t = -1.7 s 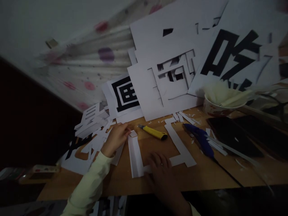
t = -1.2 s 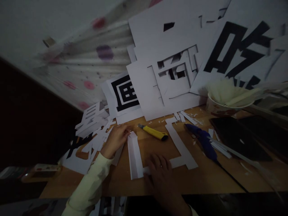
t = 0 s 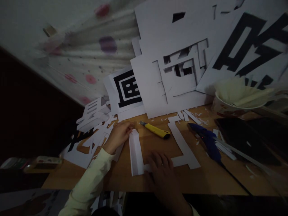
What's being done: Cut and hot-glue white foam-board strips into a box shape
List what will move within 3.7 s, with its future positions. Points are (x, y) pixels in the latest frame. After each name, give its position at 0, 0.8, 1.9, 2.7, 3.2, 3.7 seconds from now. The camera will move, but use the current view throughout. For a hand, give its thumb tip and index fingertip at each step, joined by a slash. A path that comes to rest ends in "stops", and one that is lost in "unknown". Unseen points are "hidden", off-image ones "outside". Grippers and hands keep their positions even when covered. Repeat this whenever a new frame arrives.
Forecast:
U-shaped white foam-board frame: (163, 164) (163, 164) (158, 168) stops
blue hot glue gun: (207, 139) (207, 139) (207, 139) (169, 140) (148, 141) (154, 147)
left hand: (131, 130)/(134, 129) (130, 128)/(133, 128) (134, 129)/(135, 130) (127, 128)/(127, 126) (131, 145)/(133, 149) (129, 149)/(132, 152)
right hand: (148, 169)/(147, 160) (149, 169)/(147, 159) (166, 169)/(166, 166) unknown

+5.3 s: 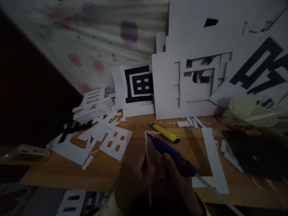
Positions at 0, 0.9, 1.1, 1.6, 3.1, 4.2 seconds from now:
U-shaped white foam-board frame: (181, 182) (182, 181) (183, 180) (185, 179) (168, 174) (161, 175)
small white foam-board strip: (153, 134) (151, 134) (150, 133) (147, 134) (143, 130) (145, 131)
blue hot glue gun: hidden (166, 152) (165, 152) (162, 153) (233, 145) (233, 145)
left hand: (148, 157)/(148, 166) (146, 158)/(145, 167) (147, 156)/(145, 167) (147, 156)/(145, 163) (139, 141)/(135, 148) (141, 144)/(135, 148)

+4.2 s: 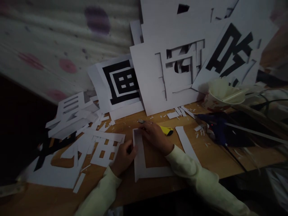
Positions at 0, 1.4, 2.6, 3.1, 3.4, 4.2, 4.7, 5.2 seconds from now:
U-shaped white foam-board frame: (162, 172) (162, 171) (182, 209) (169, 206) (173, 206) outside outside outside
small white foam-board strip: (138, 131) (138, 131) (149, 167) (129, 151) (129, 146) (161, 202) (161, 195) (145, 174)
left hand: (136, 146)/(130, 152) (137, 143)/(130, 150) (149, 192)/(150, 168) (129, 171)/(130, 159) (129, 164)/(132, 157) (155, 212)/(136, 175) (160, 209)/(142, 172) (149, 191)/(146, 167)
right hand: (140, 130)/(138, 129) (147, 124)/(144, 122) (156, 171)/(147, 181) unknown

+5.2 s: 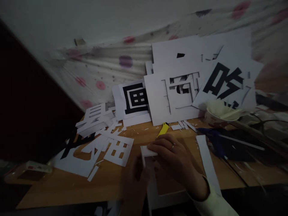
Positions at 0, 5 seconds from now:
U-shaped white foam-board frame: (176, 199) (157, 176)
small white foam-board strip: (149, 151) (131, 136)
white four-hole grid cutout: (118, 150) (155, 152)
left hand: (150, 160)/(149, 154) (127, 140)/(132, 138)
right hand: (153, 149)/(147, 149) (160, 135)/(167, 136)

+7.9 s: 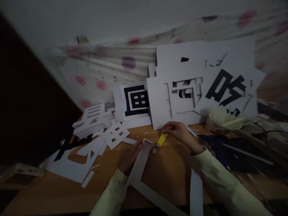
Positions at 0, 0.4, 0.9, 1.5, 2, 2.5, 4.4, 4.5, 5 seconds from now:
U-shaped white foam-board frame: (157, 194) (156, 196) (157, 201) (157, 201) (157, 201) (157, 201) (157, 201) (155, 198) (151, 193)
small white foam-board strip: (141, 140) (137, 143) hidden hidden hidden hidden (133, 147) (133, 146) (133, 145)
right hand: (162, 131)/(163, 129) (167, 126)/(168, 123) (167, 133)/(169, 128) (184, 130)/(173, 133) (183, 135)/(177, 133) (165, 148)/(165, 140) (204, 170)/(197, 166) (161, 155)/(159, 155) (140, 146)/(136, 147)

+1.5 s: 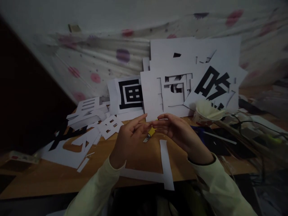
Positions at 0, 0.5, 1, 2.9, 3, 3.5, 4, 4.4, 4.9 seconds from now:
U-shaped white foam-board frame: (144, 176) (144, 176) (144, 176) (144, 176) (142, 173) (141, 171) (139, 171) stops
left hand: (147, 124)/(147, 114) (147, 121)/(148, 118) (153, 123)/(156, 120) (118, 126)/(120, 125) (120, 129)/(122, 129) (123, 134)/(126, 133) stops
right hand: (167, 114)/(159, 118) (166, 119)/(163, 119) (152, 132)/(152, 125) (182, 147)/(178, 145) (150, 140)/(148, 140) (133, 135)/(129, 136) (134, 136)/(130, 137) stops

